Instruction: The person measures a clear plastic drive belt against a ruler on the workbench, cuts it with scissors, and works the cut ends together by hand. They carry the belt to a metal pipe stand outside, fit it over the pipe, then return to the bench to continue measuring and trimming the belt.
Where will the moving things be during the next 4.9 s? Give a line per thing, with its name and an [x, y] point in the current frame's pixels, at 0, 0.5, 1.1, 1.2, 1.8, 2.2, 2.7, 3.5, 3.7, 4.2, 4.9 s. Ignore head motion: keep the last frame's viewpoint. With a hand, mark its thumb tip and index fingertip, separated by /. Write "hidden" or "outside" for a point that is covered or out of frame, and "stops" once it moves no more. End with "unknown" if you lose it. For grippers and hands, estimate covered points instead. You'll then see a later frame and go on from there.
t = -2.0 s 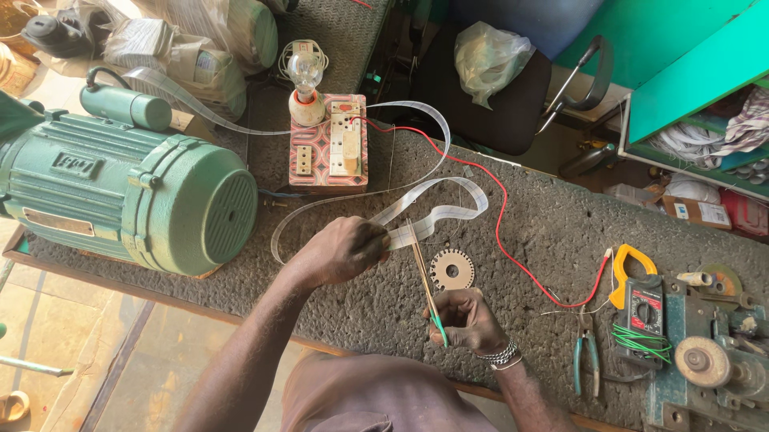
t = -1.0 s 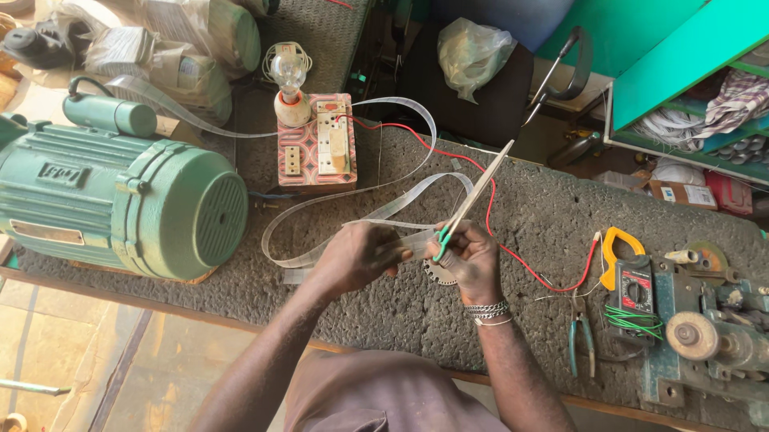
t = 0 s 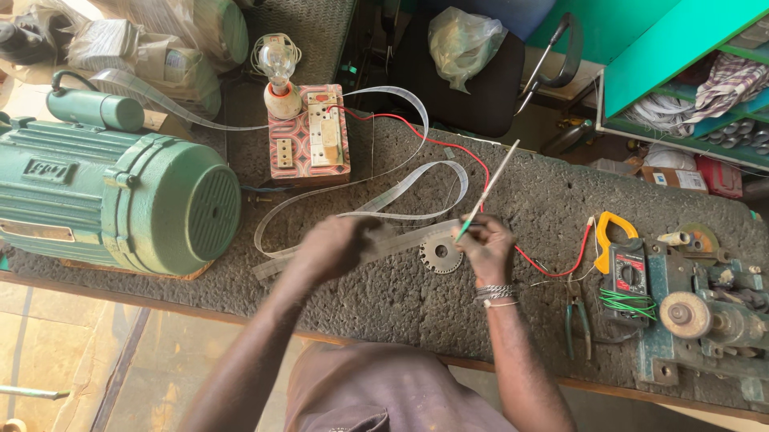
green-handled scissors: [484, 197] [458, 251] [457, 266] [468, 272] [476, 203] outside [494, 145] [427, 264] [426, 260] [425, 255] [432, 251]
short clear plastic strip: [358, 227] [303, 210] [313, 266] [309, 266] [372, 243] [503, 40] [353, 153] [380, 113] [379, 110] [379, 108] [408, 128]
short clear plastic strip: [367, 248] [397, 244] stops
left hand: [365, 246]/[383, 223] [299, 218]/[301, 214] [385, 263]/[390, 270] [381, 259]/[387, 263] [409, 239]/[397, 226] [423, 177]/[436, 161] [363, 188]/[371, 166] [399, 190]/[392, 120] [399, 195]/[393, 122] [401, 192]/[393, 118] [422, 215]/[420, 140]
right hand: [456, 229]/[462, 219] [448, 272]/[476, 247] [455, 299]/[478, 264] [455, 305]/[481, 268] [421, 239]/[433, 213] outside [475, 200]/[467, 178] [427, 324]/[425, 291] [425, 319]/[424, 288] [422, 312]/[422, 287] [424, 305]/[426, 279]

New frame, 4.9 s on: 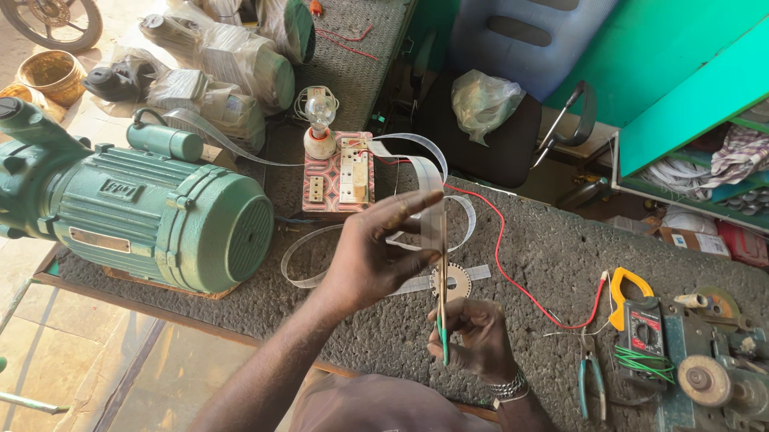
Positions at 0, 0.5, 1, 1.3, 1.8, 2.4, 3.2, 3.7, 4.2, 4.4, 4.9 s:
green-handled scissors: [443, 294] [449, 291] [451, 297] [455, 304] [457, 297] [461, 303] [460, 302] [467, 294] [476, 284] [469, 296] [468, 298]
short clear plastic strip: [429, 180] [447, 197] [452, 205] [455, 217] [460, 229] [465, 232] [467, 216] [470, 246] [480, 245] [468, 260] [464, 282]
left hand: [436, 258]/[439, 192] [447, 284]/[455, 208] [457, 280]/[460, 218] [455, 267]/[454, 195] [462, 281]/[462, 202] [463, 286]/[463, 220] [465, 278]/[470, 204] [468, 293]/[477, 222] [471, 302]/[478, 233] [468, 258]/[477, 197] [468, 278]/[476, 204]
right hand: [432, 347]/[436, 321] [434, 343]/[441, 319] [436, 351]/[445, 329] [438, 358]/[445, 332] [438, 350]/[448, 328] [444, 349]/[452, 328] [446, 349]/[453, 329] [448, 342]/[459, 323] [454, 337]/[463, 315] [452, 350]/[460, 326] [451, 349]/[457, 323]

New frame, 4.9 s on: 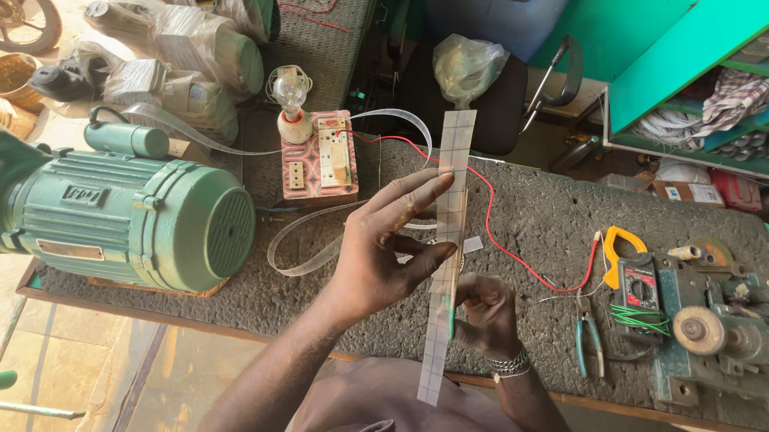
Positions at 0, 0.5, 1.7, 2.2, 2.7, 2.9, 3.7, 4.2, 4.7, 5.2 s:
green-handled scissors: [457, 271] [459, 261] [472, 250] [427, 251] [425, 238] stops
short clear plastic strip: [446, 257] [443, 276] [450, 290] [363, 264] [418, 264] [409, 274] [423, 291] [421, 280] stops
left hand: [451, 252]/[451, 174] [450, 270]/[454, 195] [457, 290]/[469, 218] [367, 226]/[366, 201] [416, 281]/[419, 268] [413, 265]/[406, 250] [420, 255]/[424, 255] [421, 253]/[426, 251] [425, 249]/[426, 251] [425, 256]/[422, 253]
right hand: [444, 324]/[448, 297] [443, 310]/[451, 286] [454, 302]/[458, 272] [444, 278]/[447, 262] [441, 245]/[445, 227] [434, 253]/[436, 243] [438, 262]/[438, 255] stops

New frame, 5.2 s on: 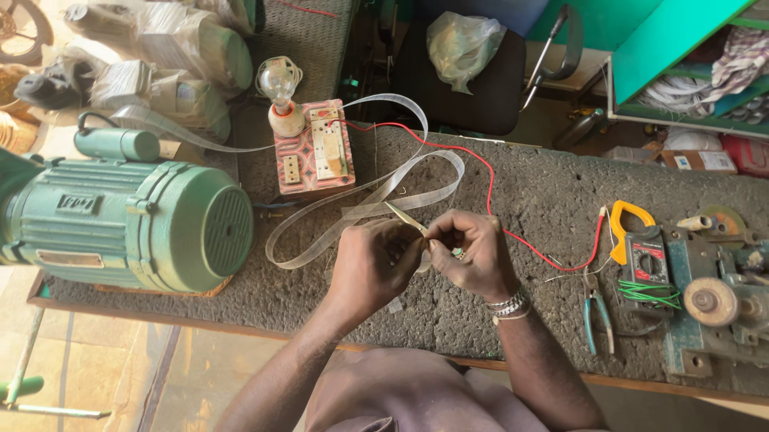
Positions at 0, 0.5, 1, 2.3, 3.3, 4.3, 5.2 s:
short clear plastic strip: [419, 263] [410, 254] [417, 242] [418, 250] [387, 212] [407, 263] [409, 264]
left hand: [422, 244]/[418, 241] [414, 226]/[408, 215] [416, 224]/[415, 217] [416, 233]/[420, 223] [392, 207]/[399, 205] [406, 227]/[409, 228] [412, 237]/[410, 235]
right hand: [438, 248]/[434, 242] [422, 226]/[430, 215] [425, 223]/[426, 211] [424, 233]/[428, 227] [403, 280]/[405, 276] [420, 234]/[420, 228] [421, 240]/[418, 235]

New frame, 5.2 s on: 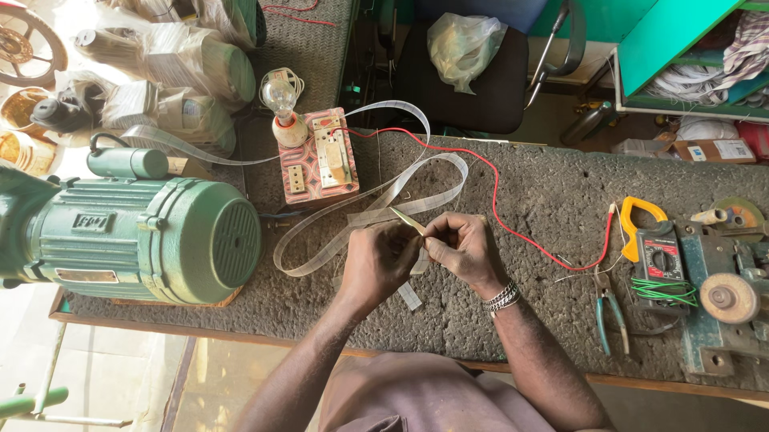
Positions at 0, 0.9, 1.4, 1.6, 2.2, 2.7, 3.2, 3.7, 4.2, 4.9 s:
short clear plastic strip: [416, 269] [417, 283] [424, 284] [419, 285] [415, 272] [392, 248] [422, 256] [433, 256] [396, 269] hidden
left hand: [418, 242]/[416, 240] [413, 228]/[411, 220] [418, 234]/[417, 226] [408, 230]/[407, 222] [420, 226]/[418, 223] [386, 217]/[389, 212] [419, 225]/[419, 211] [425, 235]/[421, 231] [365, 273]/[361, 269] outside
right hand: [427, 244]/[425, 239] [425, 228]/[429, 217] [426, 233]/[432, 228] [437, 224]/[441, 226] [429, 226]/[435, 221] [454, 210]/[459, 214] [432, 224]/[434, 216] [434, 227]/[437, 223] [426, 248]/[421, 248] outside

